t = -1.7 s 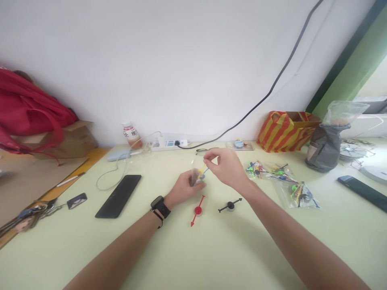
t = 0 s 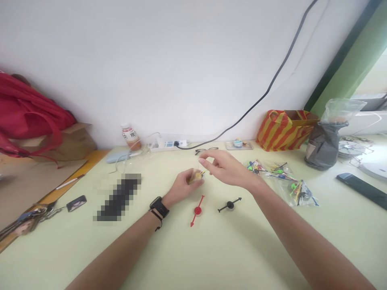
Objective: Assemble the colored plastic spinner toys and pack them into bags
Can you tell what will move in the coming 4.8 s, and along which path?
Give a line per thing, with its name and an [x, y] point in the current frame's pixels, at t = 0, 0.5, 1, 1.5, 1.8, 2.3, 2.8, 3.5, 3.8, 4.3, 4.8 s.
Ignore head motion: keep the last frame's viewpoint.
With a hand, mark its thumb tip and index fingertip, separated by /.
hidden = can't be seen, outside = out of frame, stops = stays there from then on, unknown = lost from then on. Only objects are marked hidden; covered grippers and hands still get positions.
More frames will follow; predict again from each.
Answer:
red plastic spinner: [197, 210] [195, 213] [203, 159] [197, 172] [198, 175] [198, 176] [197, 176] [197, 175] [197, 175] hidden hidden
left hand: [203, 180]/[202, 176] [203, 181]/[199, 170] [204, 184]/[203, 177] [205, 184]/[200, 182] [204, 185]/[204, 178] [204, 184]/[204, 180] [205, 184]/[201, 183] [205, 184]/[203, 180] [204, 183]/[204, 179] [204, 184]/[203, 181] [204, 184]/[201, 185]
right hand: [203, 160]/[202, 166] [197, 221]/[199, 224] [212, 154]/[207, 155] [205, 166]/[199, 167] [207, 164]/[203, 165] [196, 166]/[207, 180] [199, 170]/[210, 180] [199, 162]/[207, 175] [200, 164]/[206, 176] [196, 164]/[204, 181] [195, 165]/[200, 184]

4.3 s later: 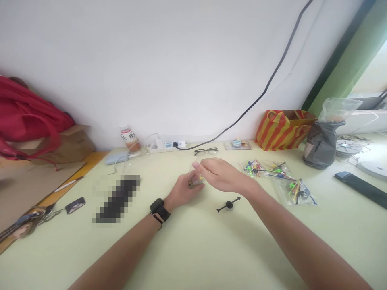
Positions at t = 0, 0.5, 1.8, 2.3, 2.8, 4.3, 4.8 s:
black plastic spinner: [229, 205] [229, 205] [229, 205] [229, 205] [229, 205] [200, 166] [206, 163]
left hand: [203, 184]/[202, 181] [203, 185]/[200, 185] [202, 185]/[196, 187] [203, 185]/[202, 182] [201, 183]/[199, 171] [204, 189]/[200, 184] [203, 188]/[203, 181]
right hand: [195, 164]/[203, 181] [193, 166]/[199, 184] [191, 167]/[203, 184] [195, 161]/[198, 180] [210, 162]/[212, 167] [212, 158]/[209, 161] [213, 154]/[208, 157]

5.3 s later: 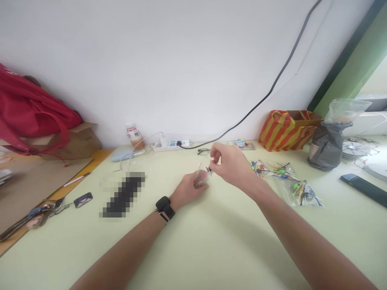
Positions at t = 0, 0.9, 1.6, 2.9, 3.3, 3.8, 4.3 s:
clear zip bag of colored spinners: [203, 175] [205, 177] [205, 177] [211, 178] [209, 179] [204, 181] [203, 187]
yellow plastic spinner: hidden hidden hidden hidden hidden [202, 179] [202, 187]
red plastic spinner: [202, 179] [204, 180] [205, 179] [207, 180] [206, 179] [198, 182] [197, 188]
black plastic spinner: [209, 168] [215, 174] [213, 177] [214, 178] [213, 178] [209, 182] [208, 188]
left hand: [206, 186]/[206, 180] [210, 189]/[208, 187] [209, 189]/[210, 182] [209, 185]/[210, 173] [208, 177]/[209, 169] [205, 170]/[202, 165] [205, 176]/[204, 175]
right hand: [217, 162]/[214, 160] [225, 167]/[221, 178] [220, 169]/[218, 177] [219, 167]/[217, 172] [217, 169]/[213, 169] [208, 167]/[208, 166] [210, 174]/[212, 173]

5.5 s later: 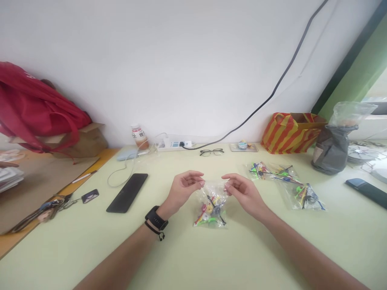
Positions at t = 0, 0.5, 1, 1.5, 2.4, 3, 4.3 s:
yellow plastic spinner: [209, 208] [211, 210] [209, 210] [208, 207] [217, 202] [218, 204] [211, 207]
left hand: [206, 184]/[204, 178] [207, 186]/[206, 181] [203, 185]/[204, 184] [205, 187]/[205, 181] [207, 189]/[206, 187] [208, 190]/[209, 187] [207, 189]/[209, 187]
right hand: [226, 185]/[223, 180] [224, 185]/[223, 187] [226, 186]/[222, 187] [223, 189]/[222, 184] [223, 187]/[223, 188] [223, 188]/[225, 190] [225, 189]/[220, 188]

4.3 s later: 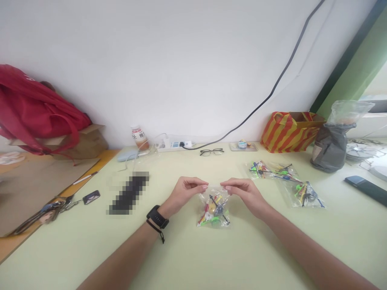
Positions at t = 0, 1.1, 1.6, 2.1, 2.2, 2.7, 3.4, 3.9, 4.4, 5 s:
clear zip bag of colored spinners: [213, 208] [212, 205] [212, 203] [211, 203] [212, 202] [212, 202] [214, 212] [217, 212] [230, 204] [269, 190]
yellow plastic spinner: [212, 206] [211, 201] [210, 200] [210, 199] [211, 198] [212, 198] [213, 208] [216, 209] hidden hidden
red plastic spinner: [206, 208] [205, 203] [205, 201] [205, 201] [206, 200] [206, 199] [207, 209] [210, 209] hidden hidden
left hand: [208, 188]/[210, 186] [207, 188]/[207, 184] [206, 189]/[206, 186] [206, 188]/[206, 186] [207, 188]/[207, 187] [208, 190]/[206, 189] [212, 197]/[212, 200] [209, 196]/[203, 200] [201, 181]/[200, 190] [212, 203]/[204, 206]
right hand: [226, 188]/[221, 187] [224, 188]/[222, 187] [226, 189]/[224, 190] [222, 190]/[222, 190] [223, 189]/[223, 190] [224, 190]/[221, 188] [221, 196]/[222, 204] [226, 197]/[226, 205] [232, 218]/[231, 228] [254, 198]/[252, 198]

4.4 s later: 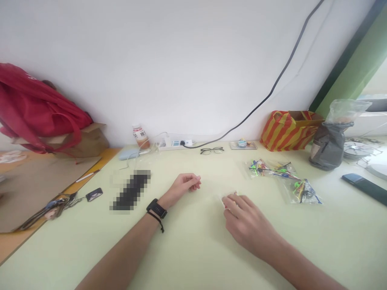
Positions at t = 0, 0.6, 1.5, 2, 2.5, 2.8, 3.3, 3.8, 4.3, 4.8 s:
clear zip bag of colored spinners: [230, 200] [268, 186] stops
left hand: [202, 178]/[200, 187] [212, 199]/[205, 202] [205, 190]/[204, 185] [208, 202]/[208, 178] unknown
right hand: [232, 213]/[231, 222] [253, 194]/[252, 195] [216, 195]/[211, 184] [214, 196]/[210, 181] [213, 197]/[210, 180] [211, 201]/[209, 178] unknown

